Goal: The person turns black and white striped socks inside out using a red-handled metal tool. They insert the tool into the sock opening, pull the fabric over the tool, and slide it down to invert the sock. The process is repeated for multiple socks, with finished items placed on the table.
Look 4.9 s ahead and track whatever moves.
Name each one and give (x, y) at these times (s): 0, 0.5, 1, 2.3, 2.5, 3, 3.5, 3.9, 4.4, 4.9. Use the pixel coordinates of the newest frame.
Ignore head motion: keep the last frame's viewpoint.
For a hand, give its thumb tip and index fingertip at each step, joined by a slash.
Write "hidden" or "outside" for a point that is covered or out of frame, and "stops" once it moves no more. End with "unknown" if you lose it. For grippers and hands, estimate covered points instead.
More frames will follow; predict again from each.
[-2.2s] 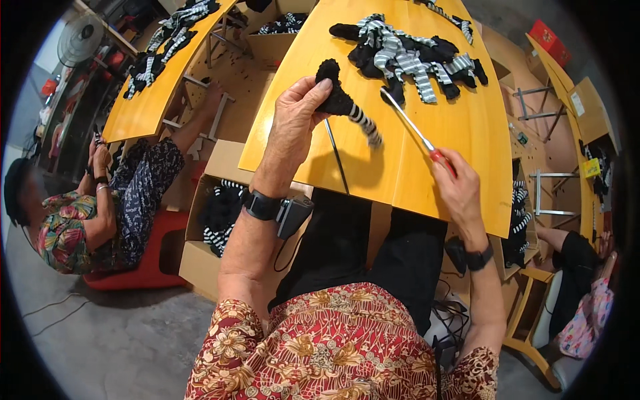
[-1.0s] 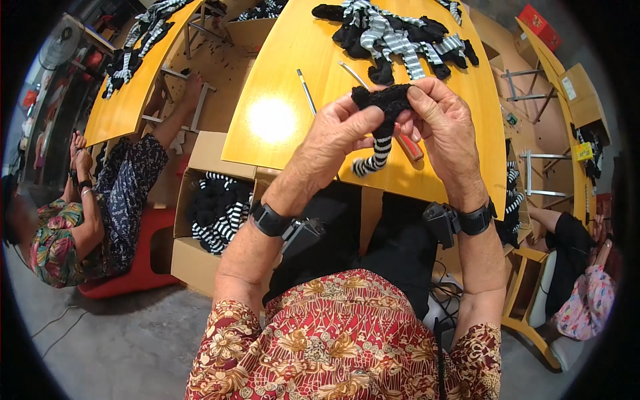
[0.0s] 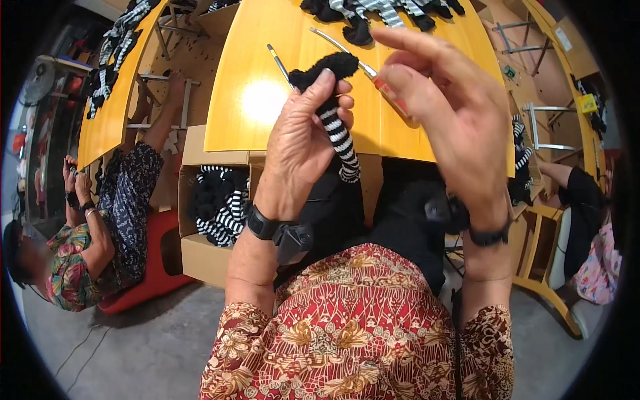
black and white striped sock: (330, 115) (338, 125) (327, 125) (316, 104) (318, 106) (327, 105) (345, 124) (338, 113) (362, 124) (364, 124)
red-handled metal tool: (369, 72) (369, 72) (372, 72) (408, 208) (400, 203) (388, 187) (388, 206) (406, 191) (416, 225) (385, 218)
left hand: (321, 72)/(333, 74) (331, 86)/(343, 85) (320, 85)/(326, 82) (259, 61)/(273, 49) (271, 59)/(285, 49) (287, 60)/(302, 50) (307, 56)/(332, 46) (276, 62)/(318, 41) (325, 74)/(337, 58) (336, 83)/(352, 67)
right hand: (387, 97)/(375, 67) (362, 75)/(364, 82) (384, 87)/(383, 67) (419, 235)/(419, 210) (409, 227)/(410, 201) (401, 205)/(394, 187) (390, 196)/(381, 175) (397, 197)/(395, 161) (413, 207)/(404, 177) (387, 202)/(388, 162)

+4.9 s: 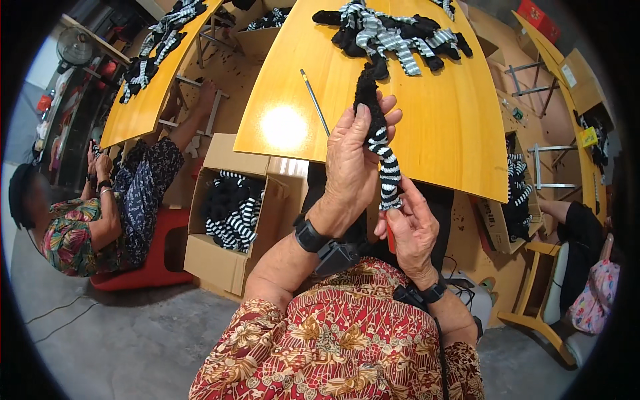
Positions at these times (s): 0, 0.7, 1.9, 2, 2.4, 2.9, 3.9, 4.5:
black and white striped sock: (379, 143) (362, 150) (322, 109) (320, 108) (355, 117) (377, 125) hidden (260, 190)
red-handled metal tool: (389, 226) (384, 234) (439, 161) (423, 141) (383, 95) stops
black and white striped sock: (374, 50) (374, 50) (374, 50) (374, 50) (374, 50) (374, 50) (374, 50) (405, 56)
left hand: (362, 107)/(375, 97) (335, 99)/(354, 97) (289, 83)/(293, 75) (296, 81)/(298, 72) (343, 93)/(342, 67) (374, 106)/(368, 73) (218, 158)/(217, 150) (243, 151)/(244, 142)
right hand: (392, 211)/(396, 178) (385, 222)/(384, 188) (450, 181)/(447, 170) (435, 154)/(433, 145) (385, 94)/(386, 91) (373, 88)/(373, 89) (404, 72)/(401, 61) (434, 72)/(430, 70)

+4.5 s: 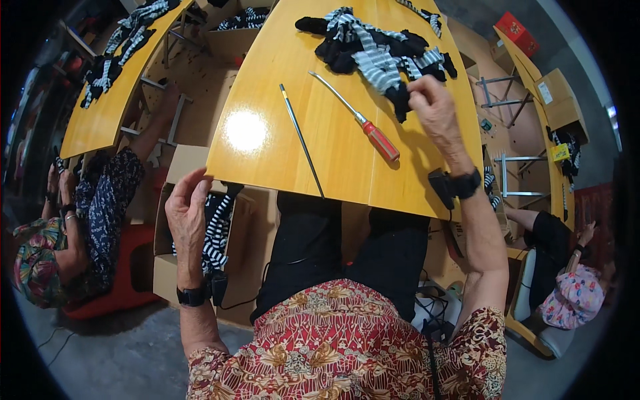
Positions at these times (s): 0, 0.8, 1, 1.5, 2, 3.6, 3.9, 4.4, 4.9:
black and white striped sock: (383, 76) (345, 190) (351, 174) (354, 169) (368, 179) (391, 237) (386, 245) (382, 247) (378, 241)
left hand: (205, 181)/(205, 169) (343, 184)/(352, 169) (348, 169)/(353, 151) (349, 169)/(354, 154) (363, 202)/(362, 190) (371, 226)/(371, 224) (375, 230)/(373, 227) (372, 232)/(368, 231) (365, 230)/(359, 225)
right hand: (413, 95)/(409, 92) (404, 193)/(406, 189) (392, 206)/(396, 194) (367, 206)/(367, 200) (377, 209)/(379, 204) (371, 240)/(377, 229) (406, 230)/(396, 227) (393, 239)/(387, 237) (387, 233)/(381, 230)

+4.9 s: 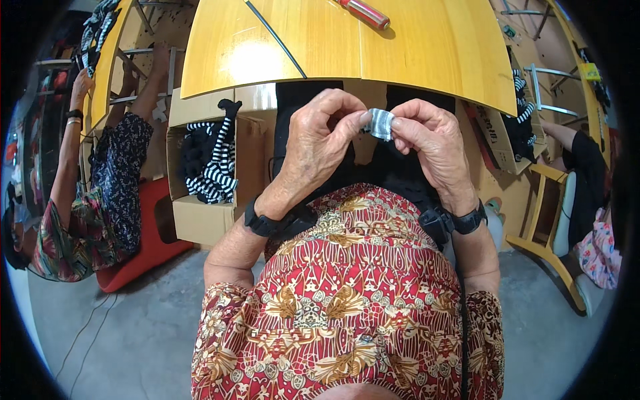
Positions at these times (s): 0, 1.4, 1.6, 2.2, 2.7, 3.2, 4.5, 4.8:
black and white striped sock: (379, 123) (369, 125) (368, 124) (370, 119) (378, 116) (375, 122) (372, 116) (362, 109)
left hand: (366, 116)/(360, 112) (359, 120)/(353, 118) (359, 123)/(355, 123) (362, 112)/(364, 112) (373, 127)/(373, 115) (367, 118)/(373, 116) (362, 109)/(364, 109) (354, 105)/(352, 100)
right hand: (396, 120)/(390, 118) (389, 135)/(385, 136) (382, 126)/(383, 127) (382, 124)/(379, 128) (392, 121)/(386, 121) (389, 120)/(385, 119) (383, 102)/(381, 99) (381, 113)/(378, 107)

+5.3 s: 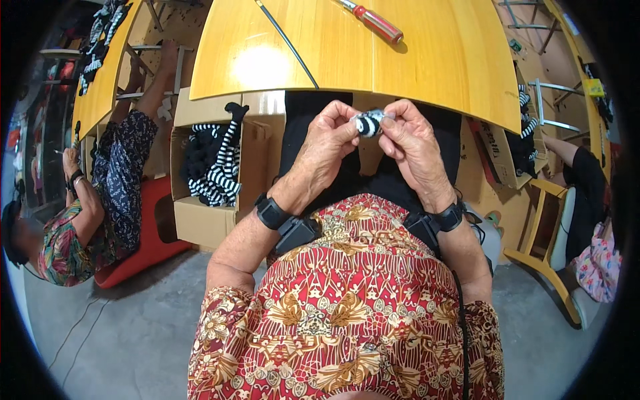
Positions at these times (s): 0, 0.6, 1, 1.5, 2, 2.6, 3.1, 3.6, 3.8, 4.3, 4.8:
black and white striped sock: (368, 123) (374, 133) (363, 124) (377, 130) (368, 129) (374, 131) (373, 125) (385, 135) (378, 134) (381, 133) (372, 129)
left hand: (363, 119)/(358, 118) (376, 133)/(374, 125) (355, 121)/(354, 117) (370, 131)/(368, 130) (362, 120)/(359, 122) (367, 127)/(364, 123) (370, 128)/(366, 125) (376, 135)/(377, 131) (372, 130)/(372, 129) (376, 131)/(373, 131) (368, 122)/(365, 119)
right hand: (388, 120)/(389, 119) (387, 120)/(383, 118) (392, 129)/(385, 124) (387, 129)/(387, 129) (384, 123)/(384, 123) (387, 119)/(383, 118) (387, 126)/(389, 125) (391, 137)/(393, 135) (389, 138)/(390, 134) (394, 128)/(397, 131) (390, 127)/(394, 130)

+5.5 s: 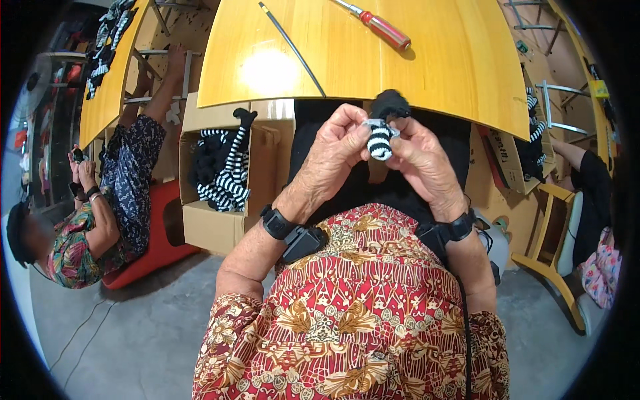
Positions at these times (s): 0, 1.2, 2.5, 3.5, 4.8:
black and white striped sock: (381, 132) (399, 139) (384, 139) (370, 142) (394, 150)
left hand: (367, 127)/(367, 124) (384, 135)/(381, 132) (378, 133)/(373, 129) (364, 121)/(363, 122) (382, 149)/(374, 125)
right hand: (393, 137)/(389, 127) (401, 130)/(407, 127) (399, 128)/(396, 125) (390, 125)/(388, 129) (386, 126)/(388, 136)

